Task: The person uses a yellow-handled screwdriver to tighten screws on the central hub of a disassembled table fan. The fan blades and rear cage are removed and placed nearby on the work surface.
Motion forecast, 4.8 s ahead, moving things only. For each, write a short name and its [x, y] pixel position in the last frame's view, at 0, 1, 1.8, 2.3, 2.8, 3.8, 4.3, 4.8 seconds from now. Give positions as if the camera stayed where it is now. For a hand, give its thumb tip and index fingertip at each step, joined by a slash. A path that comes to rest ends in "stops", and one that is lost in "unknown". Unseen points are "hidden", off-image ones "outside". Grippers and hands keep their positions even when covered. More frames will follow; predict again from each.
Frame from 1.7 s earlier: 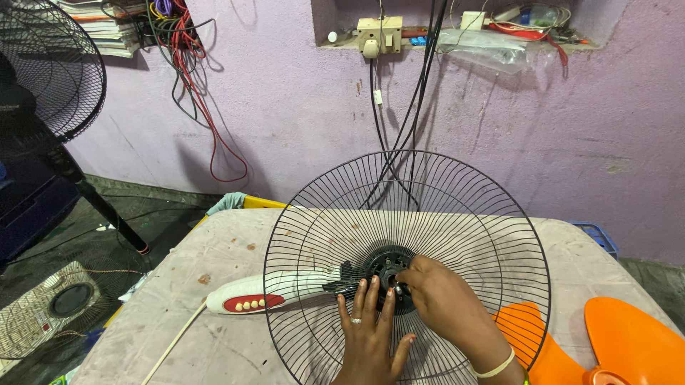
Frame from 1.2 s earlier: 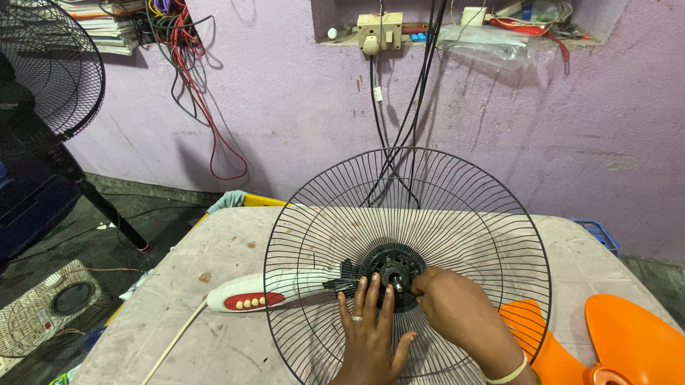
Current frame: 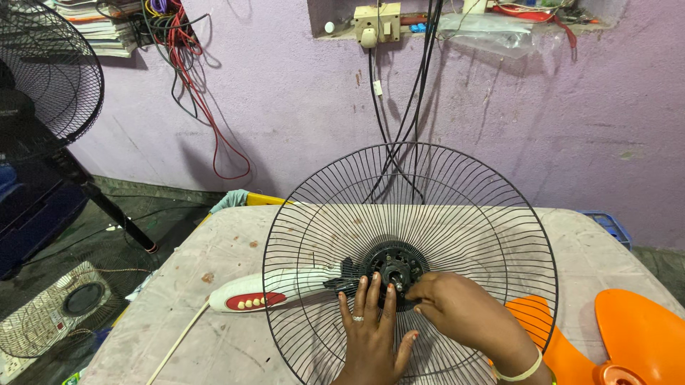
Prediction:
yellow-handled screwdriver: hidden [412, 264] [407, 265] [400, 271] [419, 272] [403, 278] [411, 274] [411, 272]
right hand: [416, 306]/[409, 296] [424, 267]/[411, 256] [417, 265]/[407, 247] [404, 275]/[401, 259] [424, 276]/[424, 268] [416, 278]/[411, 275] [418, 269]/[412, 267] [414, 266]/[409, 263]

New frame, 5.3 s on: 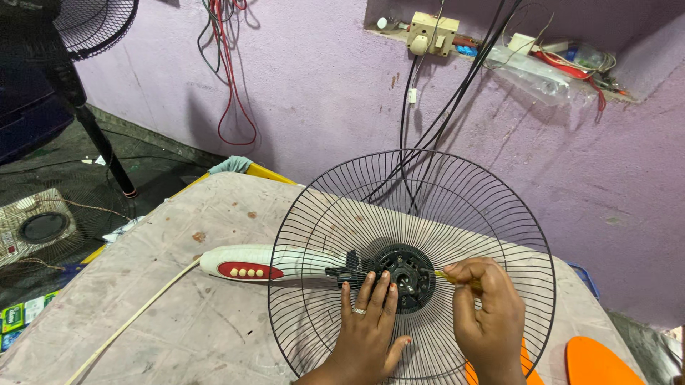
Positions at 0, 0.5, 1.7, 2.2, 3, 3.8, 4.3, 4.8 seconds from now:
yellow-handled screwdriver: [452, 276] [428, 271] [440, 270] [456, 272] [432, 266] [446, 270] [477, 269] [441, 350]
left hand: [411, 343]/[392, 289] [410, 341]/[391, 288] [413, 343]/[393, 291] [410, 343]/[413, 305] stops
right hand: [463, 280]/[459, 274] [429, 271]/[430, 262] [429, 269]/[447, 258] [446, 271]/[459, 254] [427, 271]/[434, 264] [436, 267]/[448, 262] [470, 265]/[492, 256] [449, 340]/[458, 318]

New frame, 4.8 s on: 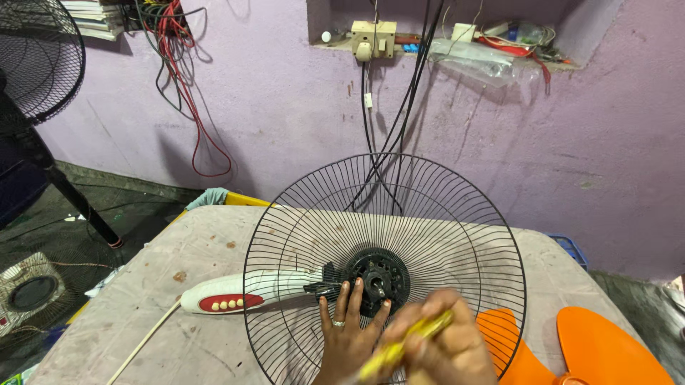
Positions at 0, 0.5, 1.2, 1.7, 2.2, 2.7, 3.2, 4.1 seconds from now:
yellow-handled screwdriver: [398, 348] [404, 264] [402, 268] [397, 264] [396, 266] [397, 264] [397, 262] [402, 260]
right hand: [404, 337]/[412, 312] [395, 264]/[403, 259] [403, 266]/[413, 269] [397, 264]/[406, 269] [399, 266]/[406, 267] [398, 265]/[405, 266] [398, 261]/[406, 265] [403, 256]/[412, 258]

